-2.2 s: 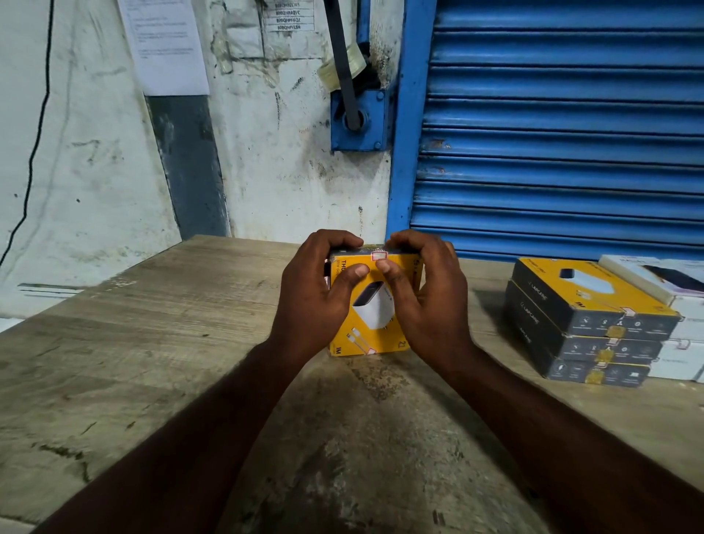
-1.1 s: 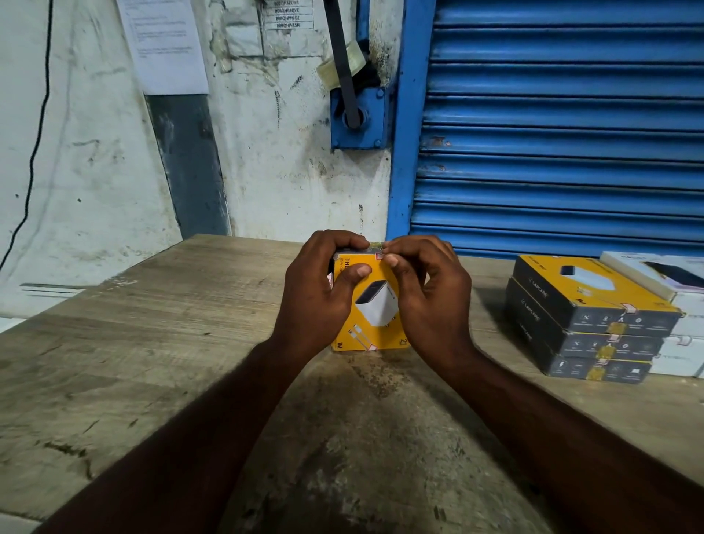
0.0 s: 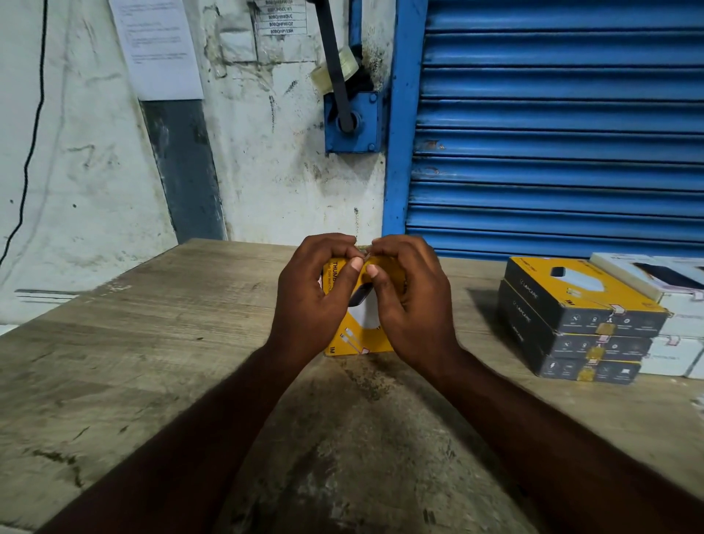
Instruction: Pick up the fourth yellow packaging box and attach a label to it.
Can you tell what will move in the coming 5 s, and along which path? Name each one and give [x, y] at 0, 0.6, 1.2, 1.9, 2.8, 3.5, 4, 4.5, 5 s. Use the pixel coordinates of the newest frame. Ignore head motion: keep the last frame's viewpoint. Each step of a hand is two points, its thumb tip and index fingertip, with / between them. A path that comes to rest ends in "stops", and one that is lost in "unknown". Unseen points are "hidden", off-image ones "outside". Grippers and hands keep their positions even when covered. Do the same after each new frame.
left hand: [353, 260]/[356, 257] [351, 257]/[356, 254] [352, 256]/[359, 247] [356, 259]/[358, 255] [355, 257]/[359, 252] [345, 252]/[354, 243] [356, 257]/[360, 254] [356, 258]/[358, 253] [337, 253]/[349, 234]
right hand: [377, 265]/[373, 251] [381, 258]/[377, 251] [385, 250]/[381, 250] [379, 256]/[377, 257] [379, 253]/[378, 252] [377, 252]/[373, 256] [378, 253]/[374, 253] [378, 253]/[375, 252] [372, 257]/[371, 259]

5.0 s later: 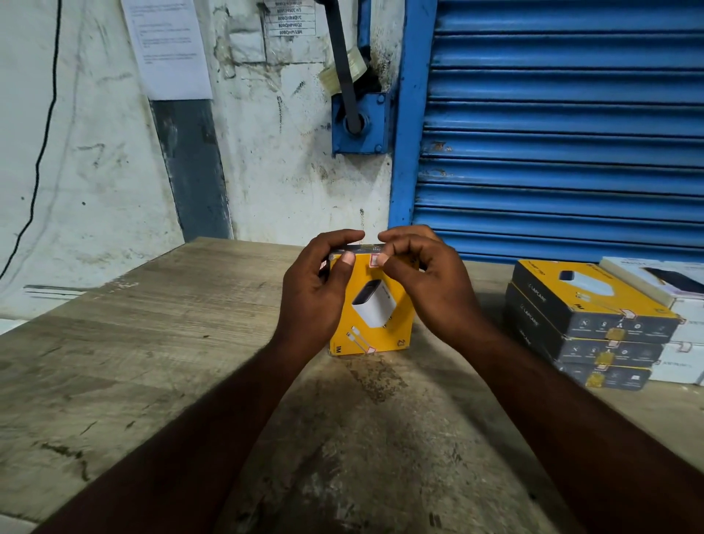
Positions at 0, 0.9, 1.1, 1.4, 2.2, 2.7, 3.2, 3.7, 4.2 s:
right hand: [378, 257]/[378, 259] [377, 249]/[376, 250] [377, 249]/[376, 251] [377, 251]/[378, 251] [374, 254]/[380, 250] [367, 265]/[381, 250] [371, 254]/[381, 246] [376, 251]/[381, 246] [377, 248]/[380, 239]

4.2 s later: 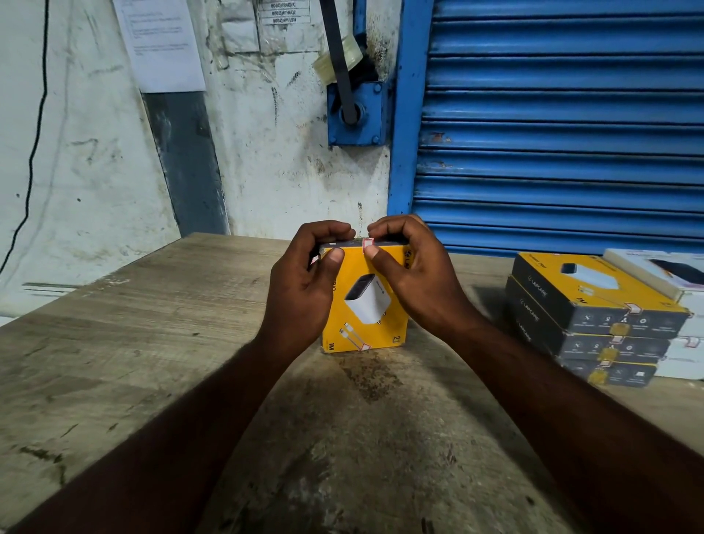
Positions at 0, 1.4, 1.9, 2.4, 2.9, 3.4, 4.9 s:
small red-bordered white label: [368, 243] [368, 250] [369, 256] [372, 256] [370, 259] [365, 257] [366, 252]
left hand: [335, 247]/[340, 230] [343, 255]/[341, 231] [345, 257]/[345, 234] [347, 256]/[347, 232] [347, 253]/[348, 235] [355, 251]/[336, 227] [343, 263]/[322, 209]
right hand: [370, 242]/[374, 232] [365, 257]/[381, 233] [369, 249]/[376, 241] [375, 237]/[378, 241] [372, 237]/[377, 243] [394, 235]/[387, 244] [367, 258]/[392, 230]

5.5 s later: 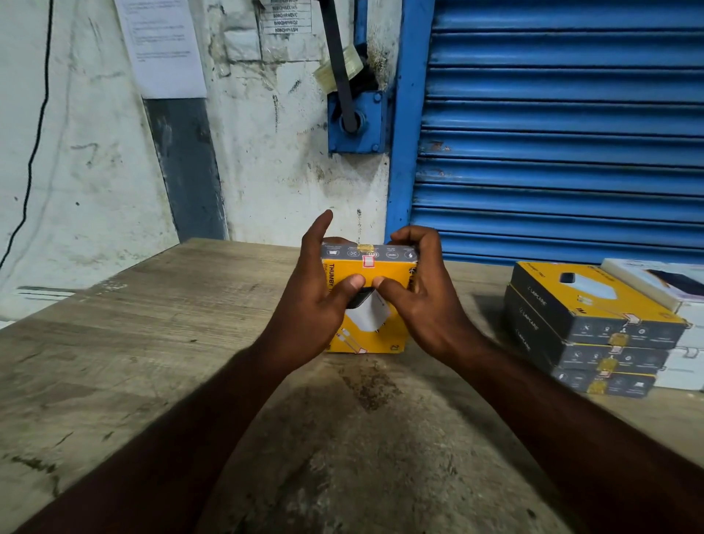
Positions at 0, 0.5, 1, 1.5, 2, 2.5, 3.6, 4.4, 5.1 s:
yellow packaging box: [367, 301] [361, 263] [356, 260] [361, 261] [358, 263] [359, 265] [365, 293] [367, 295] [372, 286]
small red-bordered white label: [368, 261] [360, 261] [356, 269] [359, 271] [358, 273] [358, 268] [367, 255] [367, 246] hidden
small red-bordered white label: [362, 350] hidden hidden hidden hidden hidden [359, 341] [362, 345] [348, 329]
left hand: [361, 274]/[332, 215] [347, 265]/[337, 233] [350, 264]/[326, 230] [331, 261]/[329, 230] [344, 265]/[324, 229] [323, 243]/[323, 226] [353, 265]/[327, 227] [356, 319]/[343, 274] [343, 278]/[331, 267]
right hand: [378, 282]/[393, 241] [370, 274]/[384, 236] [365, 280]/[375, 239] [367, 264]/[379, 239] [375, 260]/[380, 230] [358, 271]/[379, 225] [374, 259]/[388, 231] [369, 298]/[394, 262] [369, 299]/[413, 255]

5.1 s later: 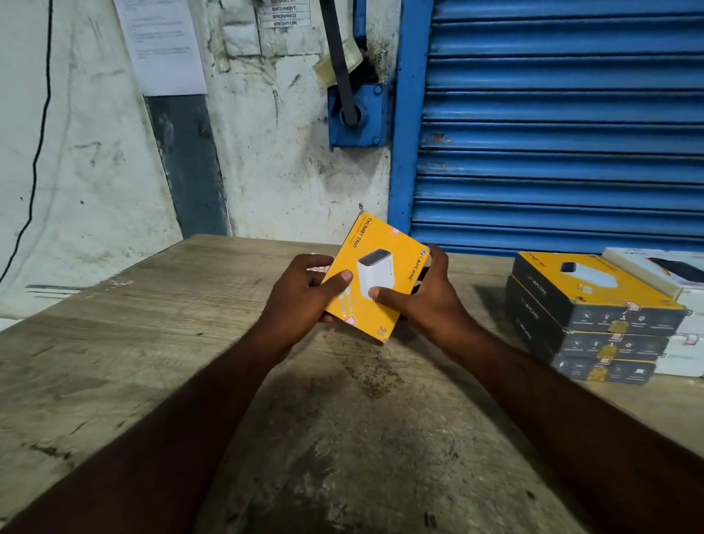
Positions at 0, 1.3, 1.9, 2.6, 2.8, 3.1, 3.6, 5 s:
yellow packaging box: [374, 277] [369, 286] [368, 273] [371, 272] [376, 284] [375, 290] stops
small red-bordered white label: [351, 320] hidden [342, 262] [367, 233] [379, 243] [385, 250] [379, 253] [378, 252]
left hand: [345, 270]/[333, 260] [373, 286]/[349, 228] [370, 277]/[353, 233] [354, 256]/[334, 216] [359, 263]/[342, 225] [358, 265]/[347, 230] [353, 265]/[347, 231] [352, 265]/[344, 231]
right hand: [371, 291]/[415, 247] [363, 299]/[374, 253] [367, 283]/[393, 254] [377, 265]/[401, 230] [374, 263]/[412, 215] [375, 263]/[389, 235] [376, 261]/[381, 244] [392, 256]/[389, 237]

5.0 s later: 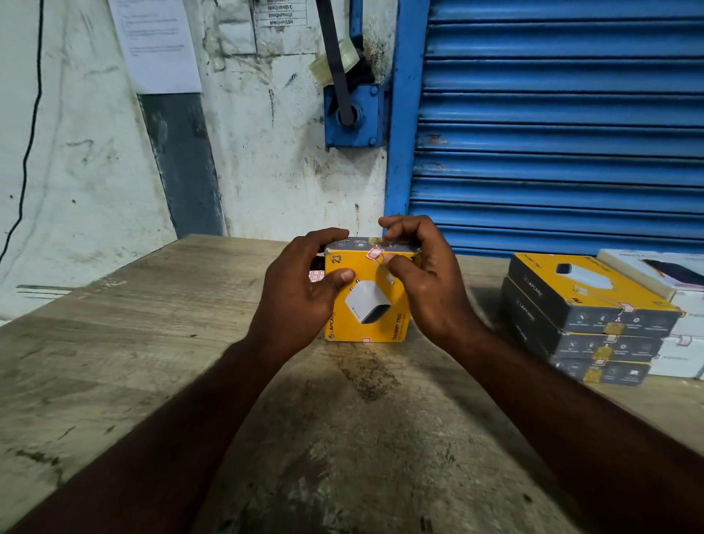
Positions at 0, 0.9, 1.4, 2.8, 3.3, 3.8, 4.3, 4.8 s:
right hand: [388, 257]/[385, 237] [382, 241]/[377, 244] [386, 242]/[380, 241] [391, 241]/[383, 243] [391, 240]/[382, 242] [383, 238]/[379, 235] [382, 241]/[373, 249] [390, 247]/[370, 244]

